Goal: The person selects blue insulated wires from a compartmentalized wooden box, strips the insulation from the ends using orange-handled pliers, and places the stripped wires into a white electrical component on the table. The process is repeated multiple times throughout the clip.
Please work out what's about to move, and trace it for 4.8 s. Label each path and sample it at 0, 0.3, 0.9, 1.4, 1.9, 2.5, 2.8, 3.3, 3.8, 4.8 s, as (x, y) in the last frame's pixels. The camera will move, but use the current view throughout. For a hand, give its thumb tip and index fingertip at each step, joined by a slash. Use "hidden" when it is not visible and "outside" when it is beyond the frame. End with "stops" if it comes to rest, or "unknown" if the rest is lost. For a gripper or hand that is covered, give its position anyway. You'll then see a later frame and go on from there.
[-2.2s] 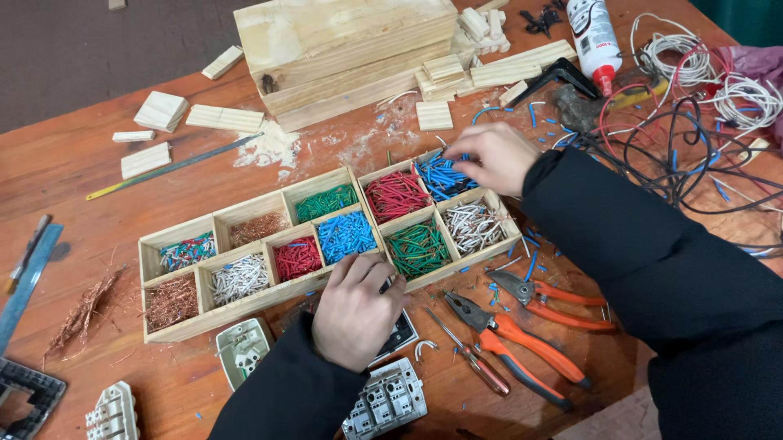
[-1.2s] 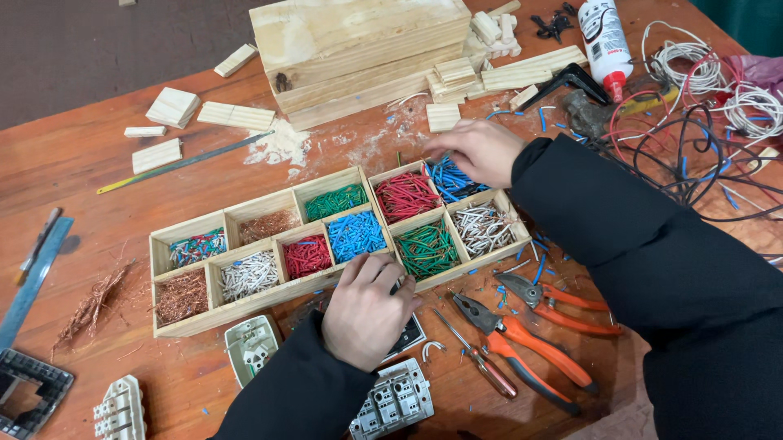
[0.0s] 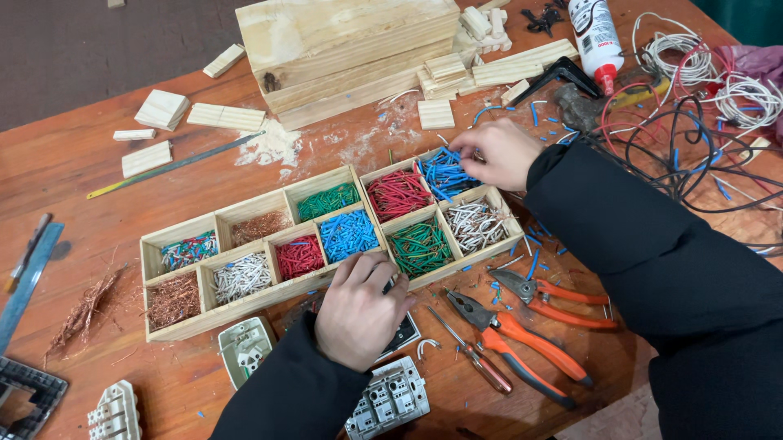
orange and grey combination pliers: (504, 332) (504, 332) (504, 332) (504, 332) (504, 332) (504, 332) (504, 332) (504, 332) (504, 332) (510, 312)
short blue insulated wire: hidden hidden hidden hidden hidden hidden hidden (443, 169) (428, 298) (468, 332)
left hand: (416, 299)/(402, 285) (414, 299)/(402, 283) (416, 299)/(402, 284) (415, 300)/(402, 284) (415, 298)/(401, 284) (415, 300)/(402, 284) (414, 297)/(402, 286) (410, 304)/(405, 278) (428, 311)/(432, 291) (465, 339)/(464, 331)
right hand: (468, 163)/(453, 154) (461, 166)/(454, 154) (460, 174)/(453, 169) (466, 160)/(459, 158) (455, 172)/(446, 163) (451, 162)/(442, 157) (450, 168)/(437, 167) (450, 169)/(438, 159) (430, 302)/(434, 281) (503, 333)/(518, 326)

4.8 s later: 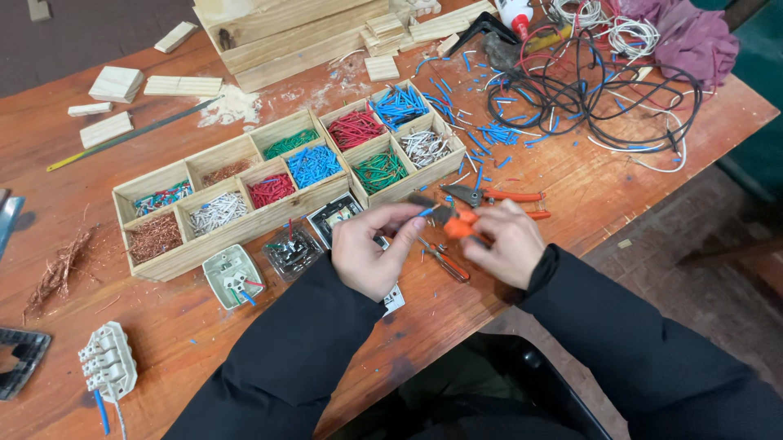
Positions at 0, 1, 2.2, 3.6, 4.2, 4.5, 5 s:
orange and grey combination pliers: (465, 222) (475, 247) (486, 239) (480, 229) (475, 232) stops
short blue insulated wire: (426, 213) (420, 231) hidden hidden hidden (419, 267) (432, 244)
left hand: (424, 219)/(423, 212) (424, 229)/(424, 230) (442, 283)/(452, 266) (450, 277)/(456, 281) (444, 266)/(448, 264) (433, 258)/(433, 260) (440, 247)/(440, 255)
right hand: (462, 244)/(474, 236) (454, 255)/(465, 248) (474, 229)/(480, 193) (453, 223)/(451, 198) (451, 215)/(456, 201) (460, 225)/(459, 215) (469, 237)/(432, 204)

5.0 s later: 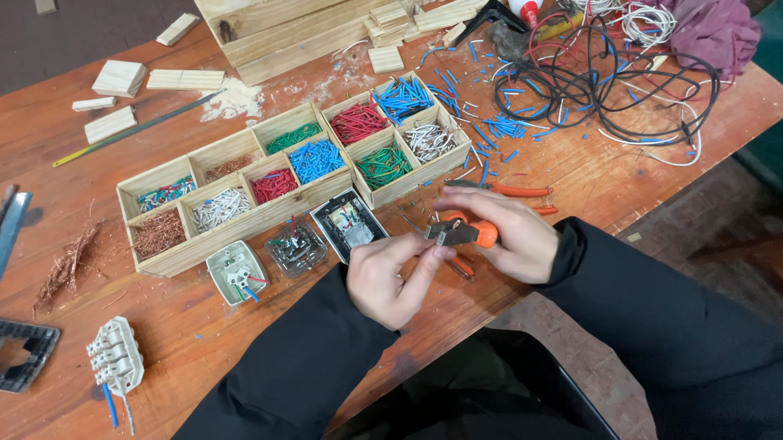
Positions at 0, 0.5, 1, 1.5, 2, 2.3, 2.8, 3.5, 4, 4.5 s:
orange and grey combination pliers: (477, 230) (482, 219) (489, 222) (484, 213) (469, 214) stops
orange-handled pruning shears: (495, 193) (495, 193) (495, 193) (495, 193) (498, 191) (506, 173) (487, 201) (457, 225) (443, 225) (440, 224)
short blue insulated wire: (438, 242) (427, 221) (413, 211) (412, 210) (420, 215) stops
left hand: (446, 245)/(445, 253) (425, 228)/(427, 227) (409, 217)/(417, 215) (405, 216)/(413, 213) (411, 219)/(420, 218) (415, 221)/(423, 219) (418, 219)/(426, 217) (415, 218)/(421, 216) (416, 221)/(421, 219) (417, 225)/(423, 224)
right hand: (476, 234)/(438, 200) (476, 223)/(455, 194) (470, 242)/(467, 206) (489, 239)/(494, 207) (500, 211)/(502, 179) (510, 213)/(508, 172) (477, 247)/(493, 198) (472, 259)/(449, 216) (464, 257)/(451, 236) (462, 256)/(450, 231)

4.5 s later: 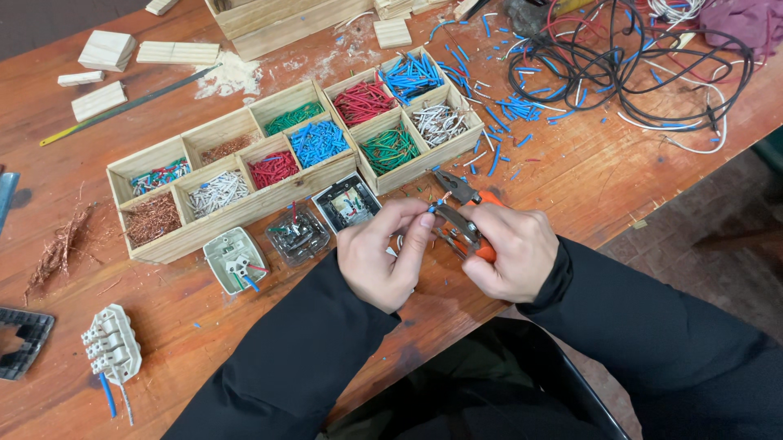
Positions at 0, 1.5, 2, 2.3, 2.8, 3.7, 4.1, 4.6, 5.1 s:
orange-handled pruning shears: (481, 243) (539, 189) (545, 192) (547, 208) (479, 276) (488, 276) (478, 259) (483, 256) (488, 264)
short blue insulated wire: (432, 209) (455, 234) (453, 240) (441, 235) (433, 241) (459, 267) (439, 241) (441, 240) (447, 253)
left hand: (426, 216)/(433, 215) (449, 228)/(461, 234) (447, 247)/(452, 253) (445, 248)/(449, 244) (435, 247)/(422, 242) (457, 279)/(466, 298) (432, 253)/(434, 244) (438, 255)/(440, 249) (447, 271)/(447, 267)
right hand: (471, 247)/(459, 221) (539, 183)/(520, 159) (550, 174)/(521, 152) (536, 200)/(523, 177) (462, 268)/(441, 241) (464, 268)/(452, 242) (460, 249)/(447, 228) (462, 250)/(448, 230) (465, 257)/(454, 241)

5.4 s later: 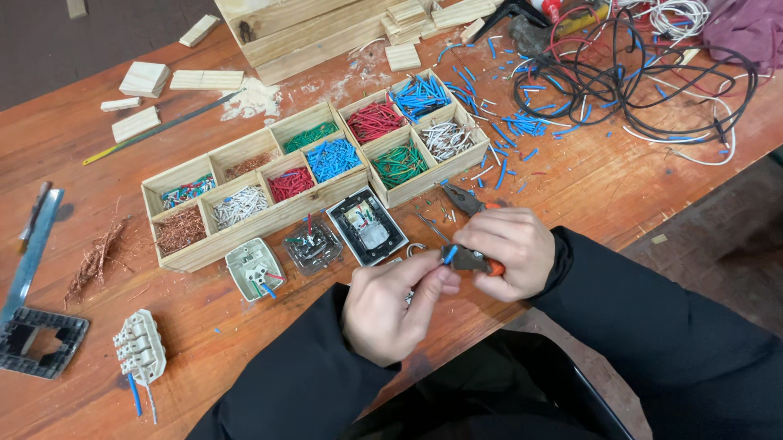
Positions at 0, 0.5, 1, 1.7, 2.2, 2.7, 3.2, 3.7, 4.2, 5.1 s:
orange and grey combination pliers: (478, 207) (478, 207) (478, 207) (478, 207) (478, 207) (478, 207) (487, 218) (501, 239) (476, 236) (487, 237)
orange-handled pruning shears: (488, 264) (486, 260) (498, 225) (511, 226) (524, 180) (525, 191) (501, 180) stops
short blue insulated wire: (449, 255) (442, 249) (415, 229) (425, 234) (418, 235) (410, 237) (412, 243) (411, 249) (416, 262) (421, 258)
left hand: (440, 271)/(450, 263) (436, 261)/(443, 260) (416, 245)/(419, 217) (424, 238)/(439, 238) (419, 238)/(420, 232) (418, 235)/(424, 232) (423, 240)/(427, 238) (417, 248)/(423, 242) (426, 259)/(430, 257) (424, 252)/(431, 250)
right hand: (475, 262)/(458, 247) (471, 263)/(459, 259) (469, 247)/(454, 233) (498, 235)/(491, 215) (527, 198)/(518, 163) (508, 206)/(517, 182) (494, 256)/(501, 203) (518, 234)/(497, 205) (516, 205)/(489, 194) (519, 207)/(499, 202)

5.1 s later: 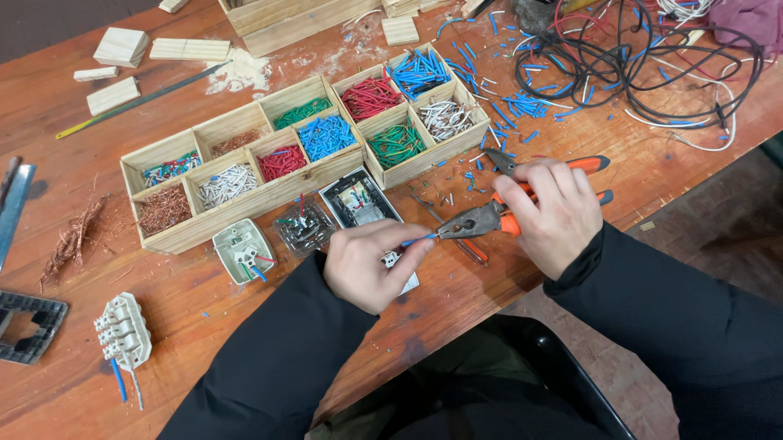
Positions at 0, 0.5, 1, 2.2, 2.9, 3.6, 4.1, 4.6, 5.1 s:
left hand: (422, 235)/(430, 233) (420, 235)/(427, 249) (418, 238)/(426, 243) (421, 234)/(429, 234) (422, 235)/(425, 251) (417, 232)/(424, 238) stops
right hand: (520, 190)/(499, 184) (519, 185)/(492, 180) (519, 185)/(489, 175) (509, 186)/(491, 174) (500, 186)/(488, 175) (507, 184)/(498, 179) (498, 175)/(488, 166) (508, 181)/(492, 177) (516, 179)/(494, 177)

